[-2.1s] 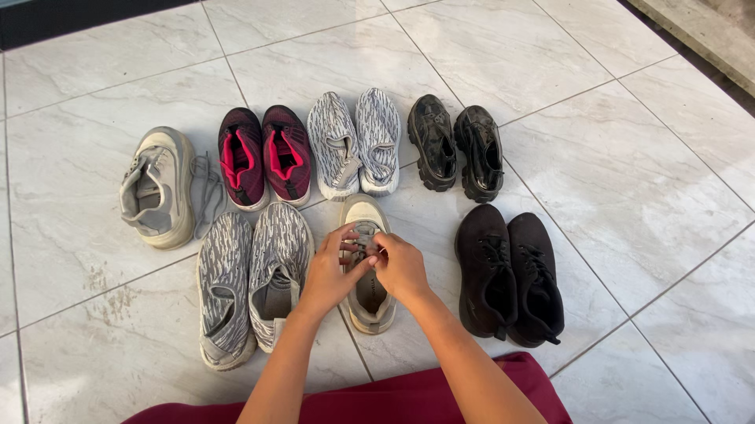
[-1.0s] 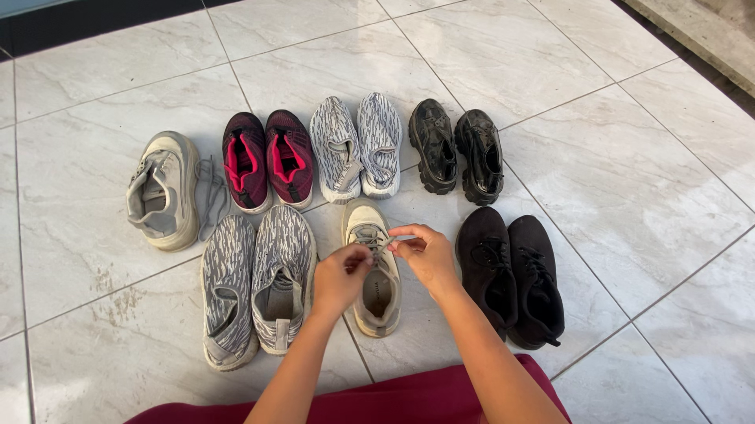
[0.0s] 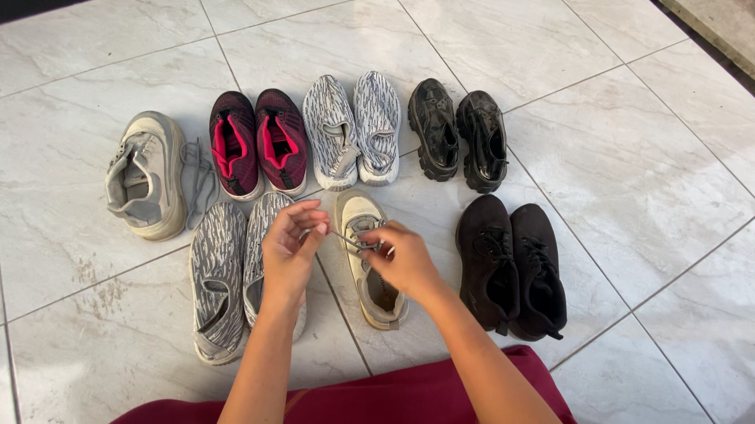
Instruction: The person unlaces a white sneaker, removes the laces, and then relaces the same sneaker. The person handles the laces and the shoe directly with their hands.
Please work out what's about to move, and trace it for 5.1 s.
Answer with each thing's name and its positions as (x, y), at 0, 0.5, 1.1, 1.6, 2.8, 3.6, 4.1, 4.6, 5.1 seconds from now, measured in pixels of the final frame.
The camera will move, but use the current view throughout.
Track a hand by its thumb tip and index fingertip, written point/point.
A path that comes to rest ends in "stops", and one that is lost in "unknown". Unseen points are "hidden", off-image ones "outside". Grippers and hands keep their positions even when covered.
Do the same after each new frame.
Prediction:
white and grey sneaker: (370, 260) (372, 252) (371, 253) (379, 207) (356, 202) (350, 211) (356, 208) stops
grey shoelace: (360, 239) (370, 237) (370, 234) (392, 194) (370, 202) (368, 201) (379, 202) (369, 197) (373, 201)
left hand: (326, 224)/(319, 202) (369, 254)/(367, 237) (378, 281)/(336, 230) (391, 242)/(345, 182) (372, 247)/(308, 176) (357, 255)/(311, 187) (366, 256)/(316, 182) (369, 254)/(320, 179) (369, 252)/(312, 173)
right hand: (364, 256)/(362, 241) (382, 230)/(380, 230) (386, 282)/(397, 234) (417, 231)/(414, 191) (379, 235)/(373, 220) (469, 170)/(467, 165) (491, 157)/(506, 127) (382, 235)/(376, 218) (393, 217)/(395, 214)

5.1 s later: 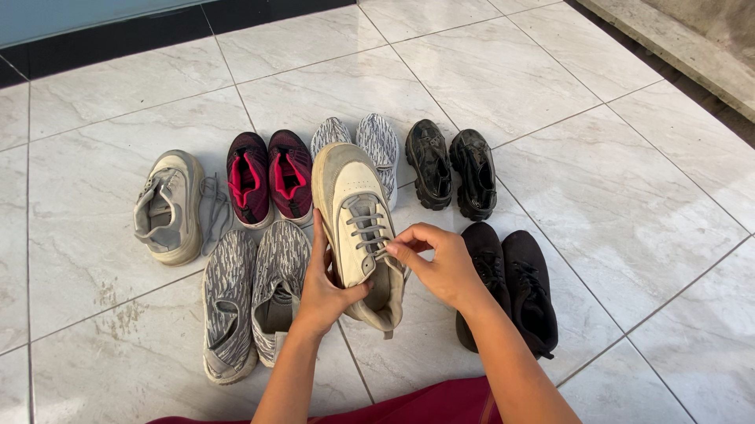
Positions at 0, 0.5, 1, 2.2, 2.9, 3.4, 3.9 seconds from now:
white and grey sneaker: (357, 237) (353, 238) (353, 239) (360, 247) (372, 257) (371, 258) (354, 256)
grey shoelace: (372, 236) (362, 239) (364, 240) (366, 244) (376, 249) stops
left hand: (368, 284)/(314, 208) (369, 284)/(309, 210) (369, 284)/(312, 216) (361, 294)/(323, 217) (368, 301)/(338, 225) (362, 300)/(336, 231) (348, 299)/(321, 232)
right hand: (391, 250)/(393, 247) (375, 290)/(367, 281) (376, 256)/(377, 256) (381, 287)/(390, 274) (385, 273)/(393, 271) (394, 258)/(390, 249) (474, 196)/(468, 180)

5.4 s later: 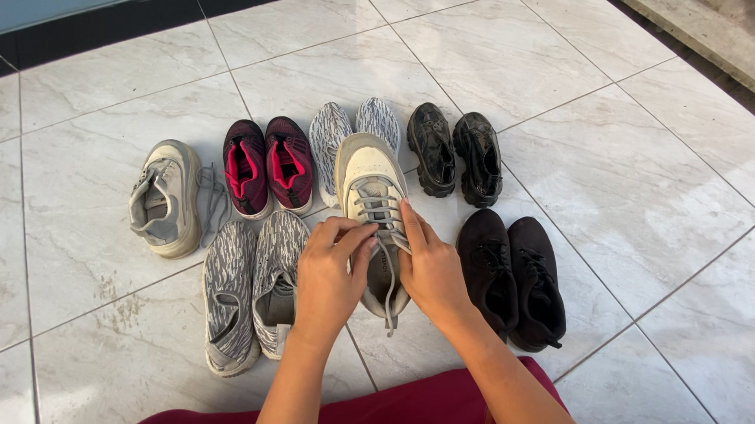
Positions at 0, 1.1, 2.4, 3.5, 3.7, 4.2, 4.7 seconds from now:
white and grey sneaker: (373, 225) (380, 237) (387, 242) (389, 236) (390, 233) (413, 228) (400, 219)
grey shoelace: (376, 219) (381, 229) (386, 233) (384, 230) (384, 229) (388, 224) (404, 214)
left hand: (373, 239)/(374, 225) (375, 248)/(372, 243) (363, 240)/(360, 233) (318, 211)/(317, 206) (303, 226)/(296, 202) (186, 206)/(194, 209) (341, 234)/(289, 181)
right hand: (403, 248)/(407, 198) (407, 256)/(406, 216) (416, 254)/(415, 221) (417, 252)/(416, 217) (420, 249)/(420, 214) (438, 240)/(440, 210) (430, 233)/(432, 204)

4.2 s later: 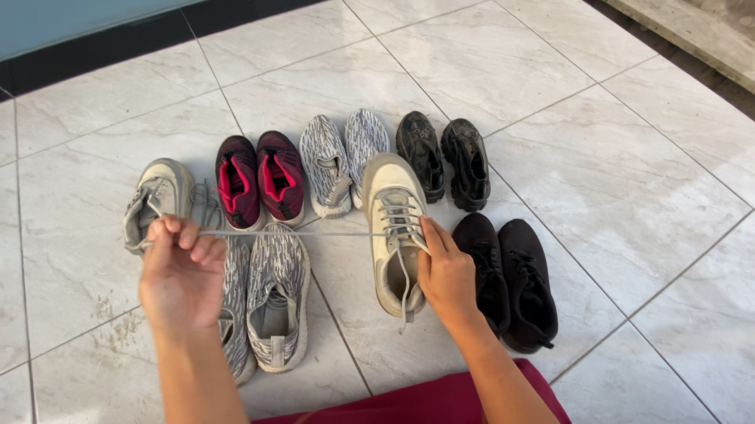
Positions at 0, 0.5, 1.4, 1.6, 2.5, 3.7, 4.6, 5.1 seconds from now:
white and grey sneaker: (398, 234) (384, 226) (349, 240) (351, 238) (354, 230) (343, 230) (347, 237) (336, 237)
grey shoelace: (372, 232) (388, 221) (351, 235) (352, 235) (358, 230) (346, 229) (353, 232) (348, 226)
left hand: (170, 225)/(178, 228) (326, 244)/(272, 195) (363, 285)/(312, 210) (361, 277)/(315, 213) (361, 260)/(322, 206) (353, 256)/(312, 207) (356, 261)/(317, 214) (340, 259)/(303, 216)
right hand: (423, 245)/(424, 216) (415, 239)/(414, 210) (366, 264)/(359, 251) (369, 256)/(370, 248) (394, 227)/(391, 222) (390, 229)/(390, 220) (402, 241)/(394, 236) (426, 203)/(424, 201)

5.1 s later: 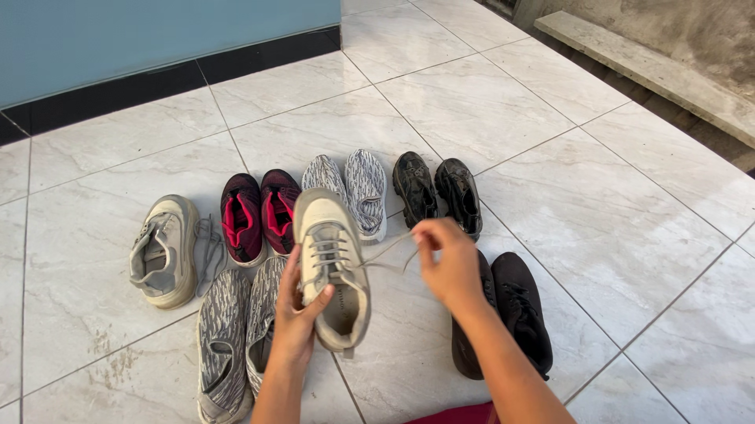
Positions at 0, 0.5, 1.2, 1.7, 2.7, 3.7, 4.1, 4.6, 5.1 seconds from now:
white and grey sneaker: (330, 269) (331, 272) (365, 285) (373, 284) (372, 291) (377, 292) (377, 293) (376, 295) (383, 308)
grey shoelace: (342, 258) (330, 255) (365, 264) (372, 264) (371, 276) (377, 274) (371, 277) (370, 280) (382, 288)
left hand: (334, 290)/(299, 248) (337, 286)/(301, 250) (363, 297)/(367, 272) (374, 296)/(372, 285) (369, 292)/(361, 281) (294, 273)/(293, 255) (366, 295)/(358, 280) (376, 315)/(356, 270) (376, 299)/(375, 290)
right hand: (417, 236)/(415, 234) (416, 244)/(440, 216) (387, 298)/(389, 262) (386, 301)/(389, 262) (397, 312)/(402, 299) (405, 264)/(405, 248) (370, 291)/(369, 275) (386, 293)/(378, 281) (400, 286)/(391, 284)

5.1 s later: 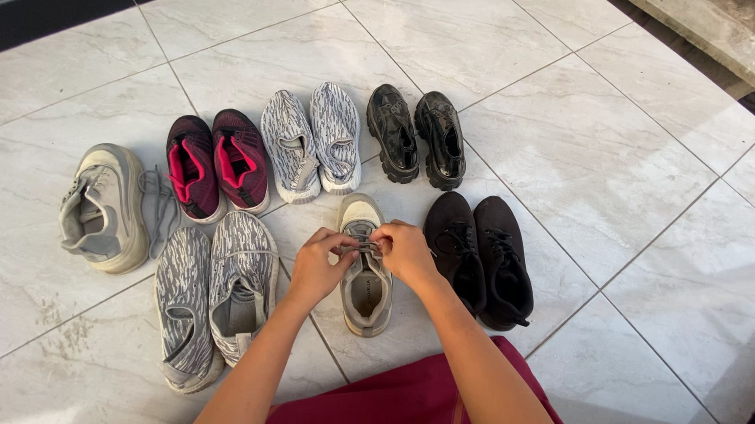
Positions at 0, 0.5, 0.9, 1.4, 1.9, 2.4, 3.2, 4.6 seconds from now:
grey shoelace: (363, 245) (366, 245) (365, 250) (368, 246) (352, 243) (358, 245) (341, 243) (355, 241)
left hand: (358, 256)/(356, 247) (355, 248)/(357, 245) (356, 254)/(366, 240) (355, 257)/(358, 251) (328, 225)/(332, 223) (362, 263)/(364, 226) (285, 223)/(297, 227) (297, 216)/(255, 181)
right hand: (382, 242)/(373, 240) (373, 253)/(372, 249) (378, 249)/(372, 249) (378, 257)/(375, 255) (373, 251)/(374, 252) (371, 240)/(373, 238) (364, 253)/(362, 249) (366, 260)/(363, 246)

